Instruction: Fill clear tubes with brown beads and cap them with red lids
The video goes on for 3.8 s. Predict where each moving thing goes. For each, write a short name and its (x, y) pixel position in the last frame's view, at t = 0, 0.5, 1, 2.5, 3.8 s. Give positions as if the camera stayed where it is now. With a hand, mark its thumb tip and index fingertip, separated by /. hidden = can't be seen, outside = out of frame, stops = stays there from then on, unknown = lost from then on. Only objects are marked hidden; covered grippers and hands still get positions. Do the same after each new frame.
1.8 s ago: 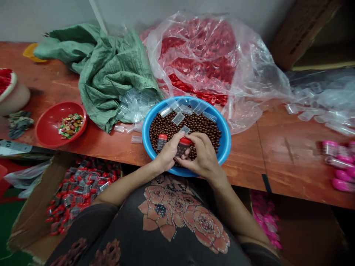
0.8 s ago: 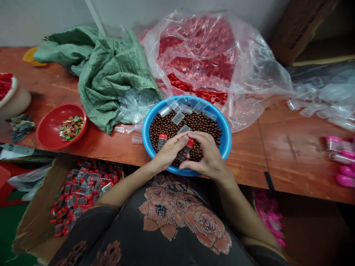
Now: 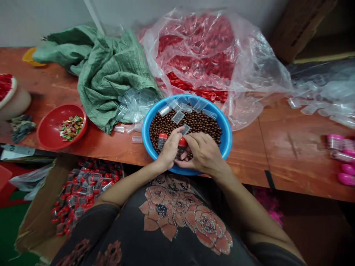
clear plastic tube: (185, 129) (185, 129) (185, 129) (191, 135) (188, 133)
red plastic lid: hidden hidden hidden (233, 103) (217, 128)
left hand: (181, 133)/(186, 127) (180, 128)/(195, 135) (185, 136)/(191, 136) (193, 134)/(194, 128) (190, 139)/(189, 125)
right hand: (177, 157)/(181, 139) (180, 156)/(185, 135) (177, 161)/(181, 142) (228, 106)/(232, 98) (220, 132)/(221, 126)

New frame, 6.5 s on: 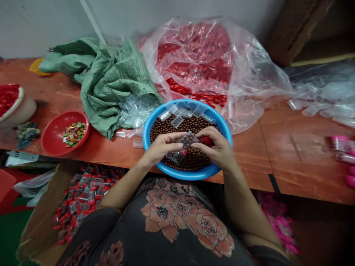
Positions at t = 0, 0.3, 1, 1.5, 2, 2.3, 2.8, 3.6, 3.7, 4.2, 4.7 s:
clear plastic tube: (188, 140) (187, 139) (182, 139) (181, 139) (190, 151) (187, 147) (185, 150) (186, 152) (184, 156) stops
red plastic lid: (206, 140) (206, 142) (212, 138) (210, 137) (205, 141) (192, 142) (189, 145) (189, 144) (188, 147) (184, 151) (187, 150)
left hand: (185, 146)/(190, 133) (184, 146)/(188, 133) (179, 143)/(185, 134) (180, 142)/(180, 135) (193, 156)/(194, 145) (191, 152)/(193, 140) (189, 155)/(194, 144) (190, 149)/(192, 137) (183, 140)/(189, 135) (183, 141)/(194, 137) (184, 137)/(192, 136)
right hand: (191, 145)/(194, 137) (192, 145)/(191, 134) (203, 135)/(203, 124) (203, 135)/(203, 125) (206, 130)/(205, 128) (195, 140)/(196, 135) (194, 154)/(190, 146) (183, 159)/(188, 141) (181, 162)/(184, 143) (178, 164)/(180, 146) (186, 162)/(191, 141)

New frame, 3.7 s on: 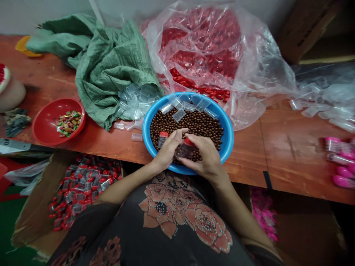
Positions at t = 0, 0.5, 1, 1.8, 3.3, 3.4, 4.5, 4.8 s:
red plastic lid: (189, 141) (184, 146) (188, 145) (187, 140) (194, 147) stops
clear plastic tube: (179, 115) (179, 115) (179, 115) (179, 115) (187, 133) (187, 128) (203, 125) (199, 127)
red plastic lid: hidden hidden hidden hidden hidden (229, 98) (242, 132) (236, 130)
left hand: (185, 134)/(191, 129) (185, 135)/(196, 132) (186, 131)/(193, 130) (193, 145)/(193, 130) (184, 133)/(187, 132) (184, 132)/(186, 130) (205, 132)/(200, 125) (195, 132)/(198, 125)

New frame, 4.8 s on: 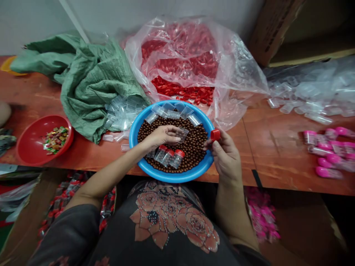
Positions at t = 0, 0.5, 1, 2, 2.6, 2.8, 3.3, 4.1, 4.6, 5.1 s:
clear plastic tube: (182, 134) (181, 137) (188, 135) (172, 146) (175, 147) (176, 149) (175, 151) (169, 150) (171, 150) (169, 153)
red plastic lid: (215, 135) (218, 138) (224, 142) (179, 139) (186, 142) (188, 143) (189, 143) (173, 146) (176, 145) (174, 147)
left hand: (180, 140)/(182, 132) (180, 140)/(182, 139) (186, 141)/(186, 134) (172, 153)/(178, 145) (172, 152)/(176, 144) (173, 157)/(177, 146) (173, 162)/(177, 147) (173, 155)/(176, 143) (176, 156)/(180, 143) (176, 157)/(180, 144)
right hand: (214, 143)/(217, 129) (218, 143)/(218, 134) (228, 144)/(220, 135) (179, 146)/(176, 135) (185, 148)/(184, 137) (187, 149)/(185, 137) (188, 149)/(187, 138) (178, 151)/(172, 140) (183, 147)/(179, 140) (178, 154)/(175, 142)

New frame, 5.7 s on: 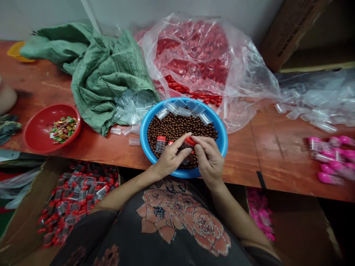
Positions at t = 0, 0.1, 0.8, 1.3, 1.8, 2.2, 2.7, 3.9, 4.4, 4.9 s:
clear plastic tube: (186, 147) (186, 146) (183, 154) (182, 155) (184, 154) (184, 156) (178, 160) stops
red plastic lid: (190, 141) (190, 140) (185, 148) (186, 149) (189, 147) (188, 148) (182, 153) (180, 148) stops
clear plastic tube: hidden hidden hidden hidden hidden hidden hidden (198, 133) (201, 126) (189, 131)
red plastic lid: hidden hidden hidden hidden hidden hidden hidden (229, 117) (235, 128) (237, 126)
left hand: (191, 150)/(193, 133) (191, 148)/(192, 132) (185, 135)/(193, 134) (184, 134)/(195, 142) (191, 138)/(191, 148) (194, 146)/(190, 144) (188, 154)/(189, 150) (198, 136)/(197, 133) (202, 130)/(197, 126) (190, 133)/(190, 126)
right hand: (194, 148)/(192, 137) (185, 154)/(192, 136) (182, 160)/(185, 142) (185, 156)/(196, 132) (179, 159)/(188, 139) (180, 165)/(188, 141) (213, 133)/(210, 125) (233, 121)/(238, 119) (236, 132)/(238, 128) (232, 130)/(233, 121)

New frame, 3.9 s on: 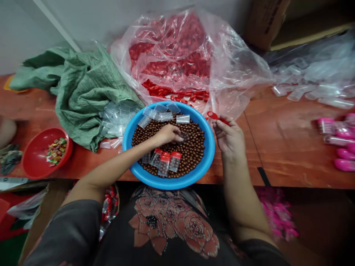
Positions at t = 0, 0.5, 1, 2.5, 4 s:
clear plastic tube: (184, 137) (182, 132) (167, 140) (166, 155) (165, 155)
red plastic lid: (213, 116) (220, 127) (215, 129) (181, 139) (167, 149)
left hand: (184, 141)/(183, 137) (183, 136)/(179, 131) (166, 144)/(168, 135) (161, 161)/(169, 149) (163, 162)/(168, 147)
right hand: (217, 120)/(222, 116) (222, 131)/(224, 127) (210, 134)/(211, 123) (180, 145)/(175, 129) (176, 155)/(162, 144)

